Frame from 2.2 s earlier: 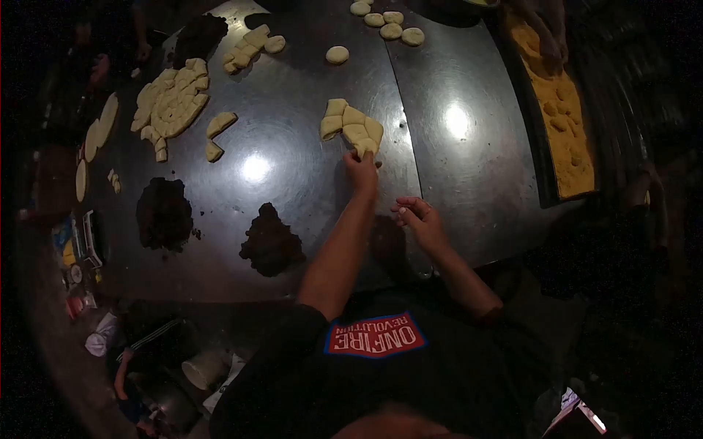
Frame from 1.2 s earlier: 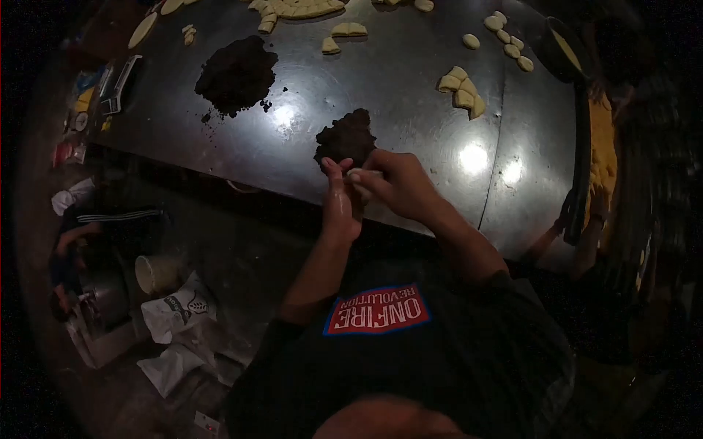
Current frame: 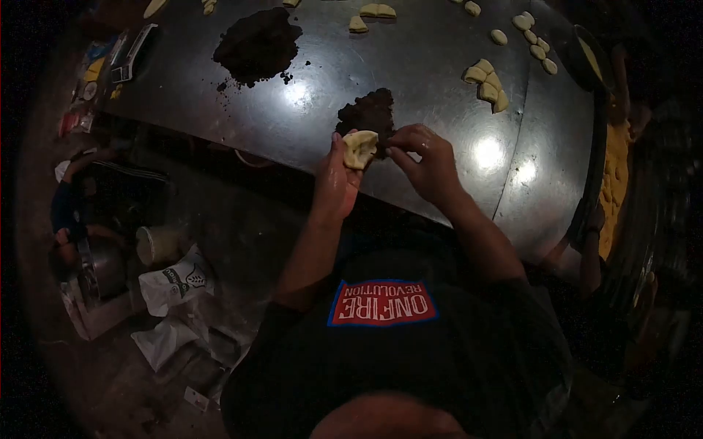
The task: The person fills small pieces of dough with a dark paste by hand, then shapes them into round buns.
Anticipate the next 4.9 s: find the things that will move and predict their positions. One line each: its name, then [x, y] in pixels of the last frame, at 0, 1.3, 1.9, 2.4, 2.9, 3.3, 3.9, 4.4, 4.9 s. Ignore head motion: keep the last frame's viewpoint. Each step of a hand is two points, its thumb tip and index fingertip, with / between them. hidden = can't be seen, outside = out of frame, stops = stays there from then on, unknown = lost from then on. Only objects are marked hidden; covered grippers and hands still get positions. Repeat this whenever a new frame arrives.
pale dough piece: [359, 148] [421, 120] [457, 196] [441, 181] [457, 180] [463, 184] [456, 184] [451, 183] hidden
left hand: [332, 136]/[358, 131] [419, 139]/[401, 102] [424, 178]/[435, 168] [406, 126]/[433, 156] [445, 156]/[464, 169] [407, 166]/[411, 172] [392, 162]/[398, 161] [421, 124]/[421, 126] [466, 78]/[462, 79]
right hand: [396, 151]/[391, 142] [419, 148]/[429, 132] [461, 207]/[468, 180] [449, 195]/[462, 176] [469, 189]/[470, 180] [470, 159]/[469, 159] [436, 143]/[450, 125] [457, 181]/[461, 168] [502, 143]/[501, 139]

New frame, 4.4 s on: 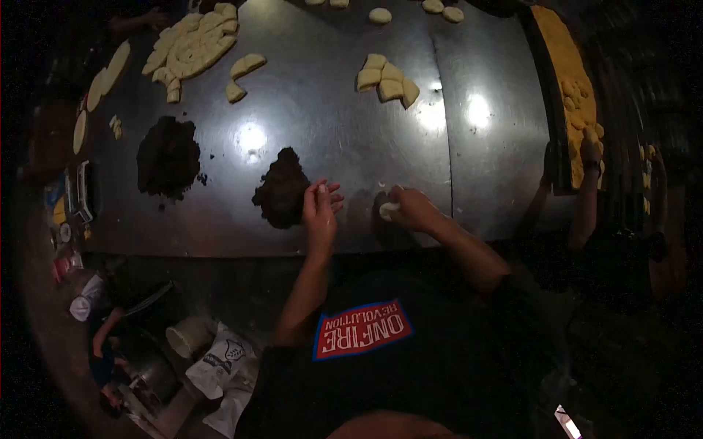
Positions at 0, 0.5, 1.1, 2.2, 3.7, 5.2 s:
pale dough piece: [368, 79] [367, 79] [357, 194] [437, 188] [275, 263] [272, 253]
pale dough piece: [375, 63] [375, 63] [362, 172] [340, 157] stops
small lump of dark paste: hidden hidden hidden hidden [313, 212] [280, 253]
left hand: [320, 185]/[326, 179] [362, 85]/[361, 85] [357, 195]/[346, 189] [427, 164]/[419, 148] [264, 260]/[275, 247] [262, 256]/[274, 235]
right hand: [392, 207]/[392, 191] [425, 142]/[423, 136] [408, 190]/[408, 176] [448, 199]/[448, 187] [321, 216]/[316, 215] [290, 255]/[285, 247]

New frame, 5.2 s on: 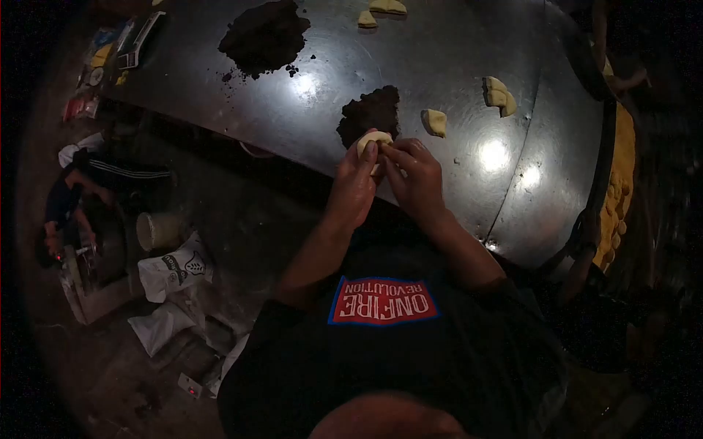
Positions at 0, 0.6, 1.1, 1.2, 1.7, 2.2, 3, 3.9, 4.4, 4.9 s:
pale dough piece: [373, 146] [401, 122] [412, 150] [406, 158] [400, 183] [415, 144] [436, 211] [436, 174] [458, 191] [458, 191]
small lump of dark paste: [379, 151] [404, 126] [419, 153] [407, 159] hidden hidden hidden hidden hidden hidden
left hand: [362, 143]/[378, 135] [387, 125]/[374, 111] [376, 123]/[411, 149] [382, 136]/[403, 157] [397, 185]/[401, 156] [419, 178]/[402, 134] [400, 194]/[416, 184] [444, 173]/[461, 176] [399, 171]/[400, 175] [388, 175]/[386, 162]
right hand: [390, 158]/[389, 147] [430, 124]/[425, 120] [416, 177]/[423, 149] [409, 188]/[415, 160] [412, 200]/[421, 177] [414, 174]/[425, 157] [444, 215]/[445, 195] [446, 191]/[446, 176] [476, 148]/[478, 138] [440, 145]/[457, 122]

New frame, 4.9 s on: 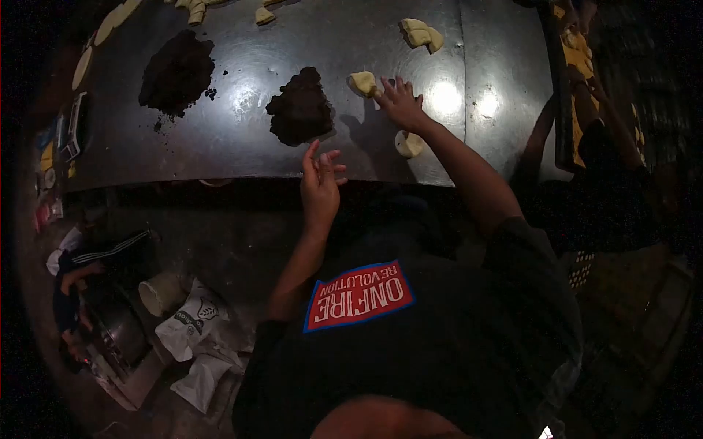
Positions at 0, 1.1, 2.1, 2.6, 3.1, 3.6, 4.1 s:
pale dough piece: [361, 83] [404, 71] [280, 165] [277, 164] [282, 144] [324, 117] [322, 114]
small lump of dark paste: hidden hidden hidden [322, 103] [307, 134] [333, 116] hidden
left hand: [325, 155]/[322, 142] [387, 73]/[390, 73] [261, 162]/[273, 149] [257, 166]/[267, 154] [259, 140]/[275, 125] [316, 109]/[319, 95] [323, 118]/[330, 103]
right hand: [373, 104]/[383, 75] [408, 88]/[406, 71] [335, 132]/[316, 119] [331, 108]/[325, 107] [323, 133]/[315, 127] [343, 98]/[336, 87] [345, 141]/[333, 125]

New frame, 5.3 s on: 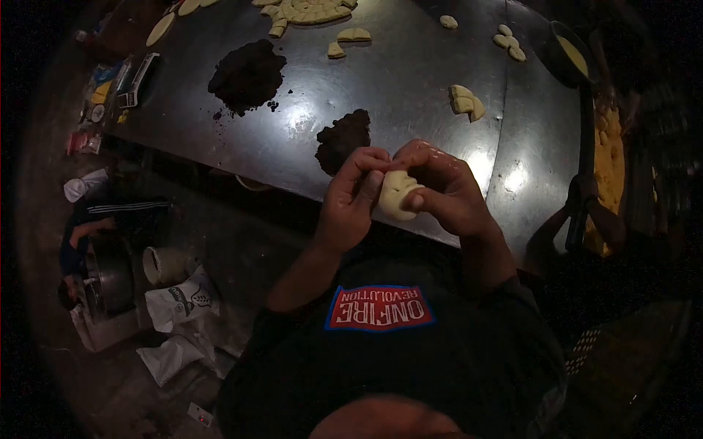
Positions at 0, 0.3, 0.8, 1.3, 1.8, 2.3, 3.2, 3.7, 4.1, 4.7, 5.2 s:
pale dough piece: [400, 194] [368, 192] [404, 196] [438, 200] [435, 204] [432, 204] hidden hidden hidden hidden hidden
pale dough piece: [477, 111] [477, 111] [477, 111] [477, 111] [477, 111] [477, 111] [470, 178] [375, 169] [354, 165] [328, 191] [315, 183]
small lump of dark paste: hidden hidden hidden hidden hidden hidden hidden hidden hidden [358, 114] [384, 132]
left hand: [377, 169]/[392, 166] [336, 147]/[368, 160] [410, 176]/[431, 188] [388, 185]/[393, 193] [373, 190]/[374, 182] [390, 166]/[388, 157] [418, 141]/[417, 138] [348, 147]/[367, 166] [317, 170]/[341, 166] [312, 183]/[326, 178] [293, 174]/[316, 164]
right hand: [408, 189]/[405, 172] [382, 204]/[389, 193] [414, 204]/[415, 191] [442, 181]/[442, 177] [412, 167]/[424, 146] [432, 202]/[438, 183] [470, 179]/[473, 170] [368, 173]/[376, 169] [361, 188]/[359, 178] [366, 121]/[356, 112] [384, 134]/[381, 135]

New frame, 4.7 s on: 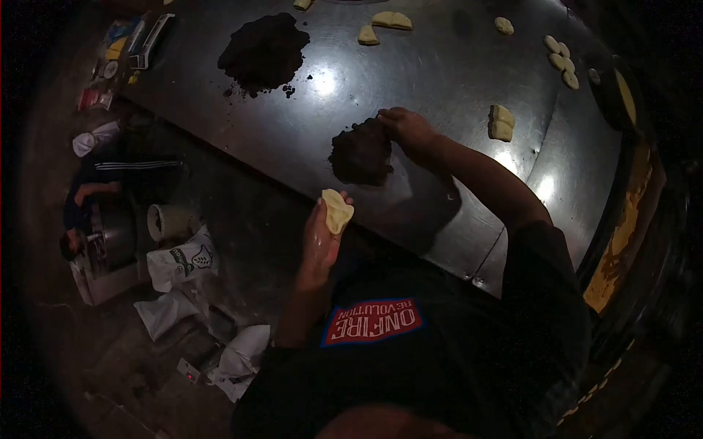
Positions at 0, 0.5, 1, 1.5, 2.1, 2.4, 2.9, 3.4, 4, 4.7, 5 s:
pale dough piece: [336, 211] [320, 210] [340, 219] [390, 209] [363, 270] [346, 279] [389, 245] [395, 245] [374, 327] [376, 283] [413, 255]
small lump of dark paste: [382, 121] [408, 149] [353, 219] [403, 206] [375, 262] [374, 263] [411, 237] hidden hidden hidden hidden
left hand: [320, 200]/[336, 192] [299, 193]/[325, 182] [335, 201]/[359, 186] [390, 199]/[390, 166] [364, 252]/[388, 214] [336, 253]/[363, 218] [380, 241]/[380, 210] [358, 305]/[377, 218] [363, 276]/[377, 271] [379, 215]/[406, 236] [421, 217]/[436, 231]
right hand: [390, 130]/[381, 118] [409, 152]/[404, 150] [369, 237]/[357, 217] [412, 195]/[405, 172] [381, 261]/[397, 203] [372, 287]/[388, 222] [394, 246]/[406, 225] [400, 232]/[406, 224] [386, 305]/[394, 294] [389, 283]/[397, 266] [420, 267]/[421, 255]

